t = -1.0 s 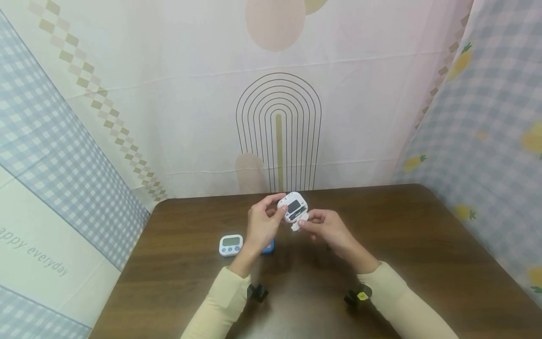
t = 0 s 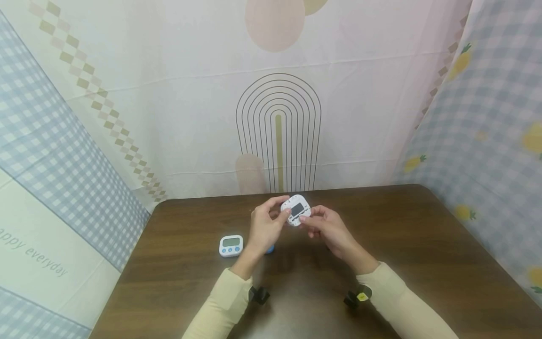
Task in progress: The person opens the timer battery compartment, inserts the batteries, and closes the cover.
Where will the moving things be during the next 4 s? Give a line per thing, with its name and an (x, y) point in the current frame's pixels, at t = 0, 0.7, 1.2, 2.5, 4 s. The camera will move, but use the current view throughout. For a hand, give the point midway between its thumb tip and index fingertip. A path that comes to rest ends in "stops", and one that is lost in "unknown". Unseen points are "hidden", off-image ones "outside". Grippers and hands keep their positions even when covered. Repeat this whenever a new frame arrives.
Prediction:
left hand: (292, 204) (293, 205) (293, 206) (291, 204) (299, 213)

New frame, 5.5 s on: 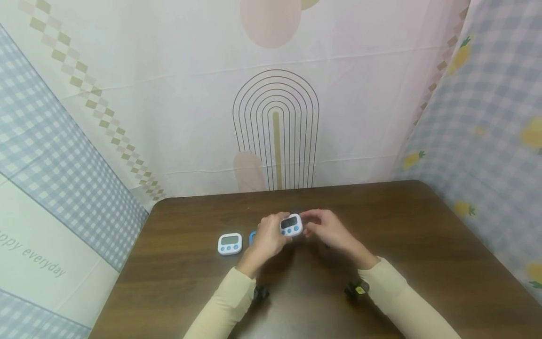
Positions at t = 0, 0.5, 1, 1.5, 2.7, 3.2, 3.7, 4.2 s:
white digital timer: (291, 225) (293, 232) (295, 236) stops
blue digital timer: (253, 239) (253, 239) (253, 239) (253, 239) (253, 239) (253, 239) (253, 239) (268, 242)
left hand: (292, 226) (294, 232) (295, 237) (296, 238) (296, 242) (289, 236) (277, 239) (275, 241)
right hand: (305, 221) (306, 227) (305, 232) (306, 233) (305, 240) (304, 229) (304, 225) (304, 224)

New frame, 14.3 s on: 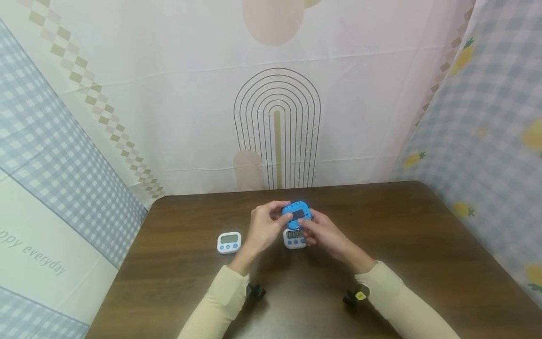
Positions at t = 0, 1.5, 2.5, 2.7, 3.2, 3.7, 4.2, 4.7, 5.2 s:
blue digital timer: (296, 215) (291, 208) stops
blue battery cover: (298, 224) (298, 222) (297, 250) (297, 255) (302, 274) stops
left hand: (292, 208) (286, 202) stops
right hand: (299, 219) (304, 210) (300, 243) (300, 250) (303, 264) (304, 269) (306, 262) (317, 242) (326, 235)

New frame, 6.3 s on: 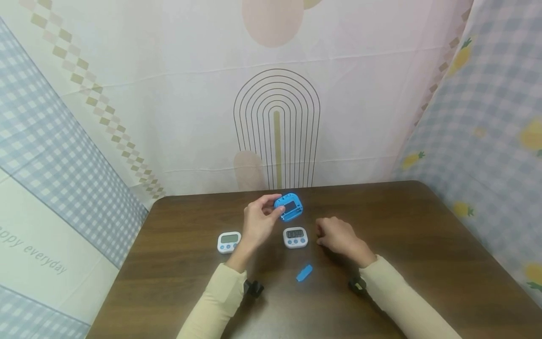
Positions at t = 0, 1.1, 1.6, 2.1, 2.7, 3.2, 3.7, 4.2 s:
small dark battery: hidden hidden hidden (316, 218) (312, 217) (308, 216) (305, 216) (303, 216)
right hand: (320, 239) (317, 234) (315, 228) (312, 219) (312, 216) stops

